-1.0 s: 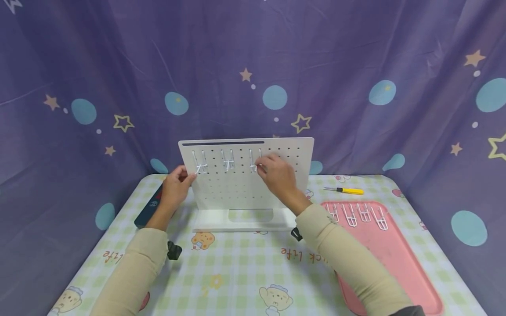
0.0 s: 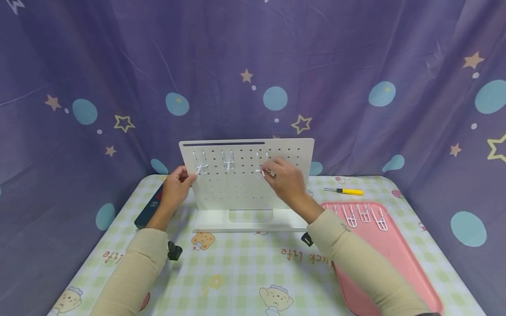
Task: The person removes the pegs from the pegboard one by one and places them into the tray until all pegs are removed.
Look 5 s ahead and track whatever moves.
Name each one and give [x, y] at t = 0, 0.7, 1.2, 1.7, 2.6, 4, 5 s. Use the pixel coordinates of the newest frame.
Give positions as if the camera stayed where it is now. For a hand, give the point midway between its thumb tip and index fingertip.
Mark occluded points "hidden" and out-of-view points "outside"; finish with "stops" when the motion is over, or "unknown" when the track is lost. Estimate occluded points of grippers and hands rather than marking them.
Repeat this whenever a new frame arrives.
white wire peg hook: [262, 166] [305, 190] [330, 217] [338, 237] stops
right hand: [258, 170] [301, 194] [326, 220] [332, 235] [332, 242] [297, 191] [236, 167]

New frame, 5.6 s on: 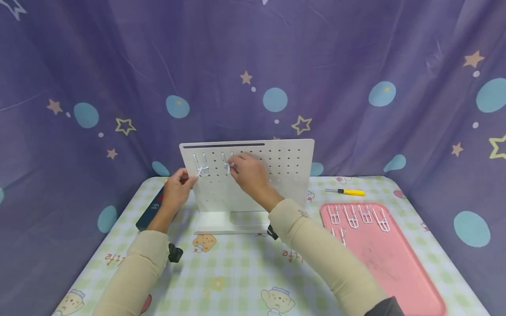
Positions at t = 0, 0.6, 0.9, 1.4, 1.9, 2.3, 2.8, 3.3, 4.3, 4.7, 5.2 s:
white wire peg hook: [228, 164] [227, 163] [227, 163] [228, 164] [247, 170] [273, 175] [315, 183] [347, 198] [358, 239] stops
right hand: [224, 164] [223, 164] [223, 164] [223, 164] [243, 171] [268, 177] [310, 184] [342, 201] [352, 238] [354, 240] [359, 225]

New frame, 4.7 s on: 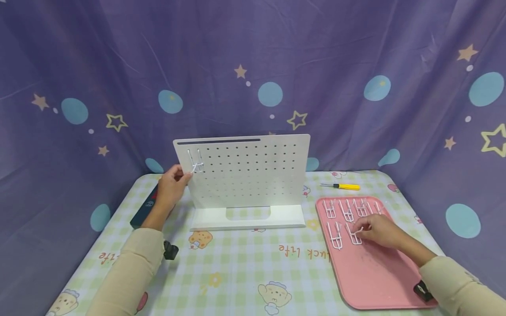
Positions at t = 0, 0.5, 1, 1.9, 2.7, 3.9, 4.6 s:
right hand: [349, 234] [354, 220] [339, 200] [262, 180] [207, 170] [188, 166] [188, 165]

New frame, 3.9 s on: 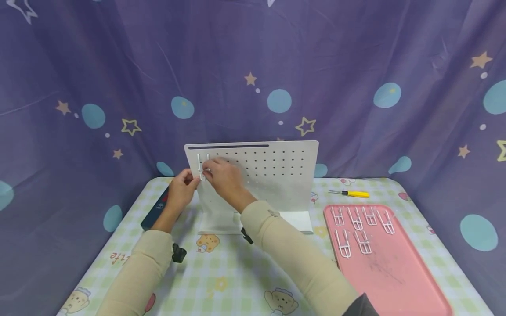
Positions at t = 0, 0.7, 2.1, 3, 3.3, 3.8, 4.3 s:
white wire peg hook: [203, 167] [203, 165] [281, 180] [365, 203] [381, 221] [383, 240] [383, 243]
right hand: [198, 169] [198, 168] [275, 184] [359, 205] [375, 223] [378, 240] [376, 244]

